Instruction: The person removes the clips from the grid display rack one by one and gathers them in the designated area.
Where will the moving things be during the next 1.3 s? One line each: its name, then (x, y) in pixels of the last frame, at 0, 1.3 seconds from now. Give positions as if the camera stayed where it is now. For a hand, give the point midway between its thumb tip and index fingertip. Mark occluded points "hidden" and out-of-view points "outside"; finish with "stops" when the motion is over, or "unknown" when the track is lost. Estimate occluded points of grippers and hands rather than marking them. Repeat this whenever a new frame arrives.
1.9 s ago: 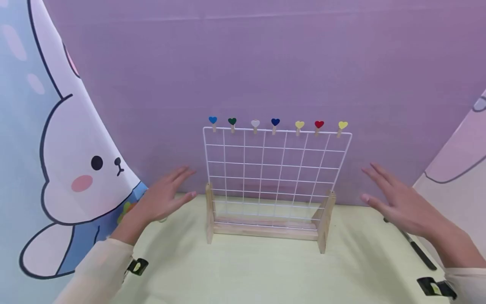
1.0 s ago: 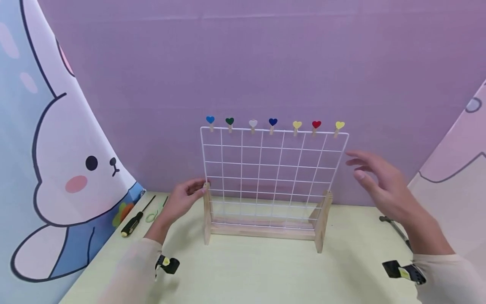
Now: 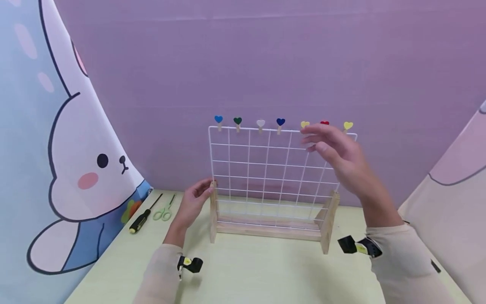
right hand: (310, 139) (249, 94)

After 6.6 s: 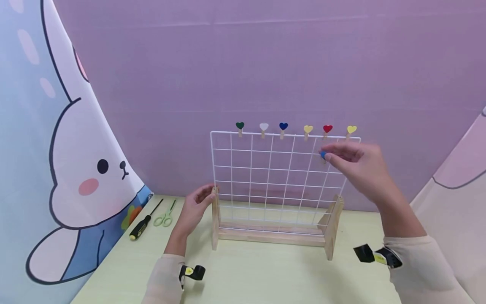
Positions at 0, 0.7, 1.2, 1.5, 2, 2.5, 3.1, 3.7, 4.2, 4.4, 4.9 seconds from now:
light blue heart clip: (323, 156) (348, 195) (358, 220) (359, 226) (353, 234) (346, 243) (345, 246) stops
right hand: (322, 155) (348, 193) (357, 216) (359, 222) (352, 231) (344, 240) (343, 246) (342, 247) (340, 246) (341, 245) (356, 228)

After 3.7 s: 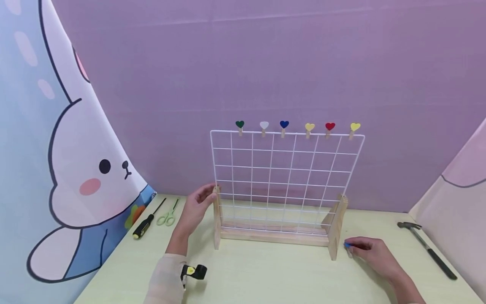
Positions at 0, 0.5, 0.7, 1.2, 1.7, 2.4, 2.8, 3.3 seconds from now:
right hand: (346, 247) (344, 246) (345, 245) (361, 228) (381, 185) (379, 143) (355, 127) (327, 114)

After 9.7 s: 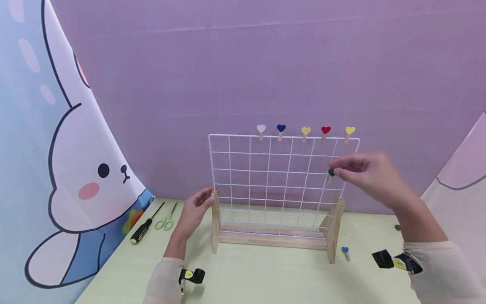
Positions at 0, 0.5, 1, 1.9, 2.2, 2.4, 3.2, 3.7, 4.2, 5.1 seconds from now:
dark green heart clip: (331, 175) (347, 201) (354, 227) (358, 252) stops
right hand: (331, 172) (347, 197) (354, 224) (357, 248) (355, 251) (355, 252) (352, 251) (351, 250) (352, 249) (386, 176)

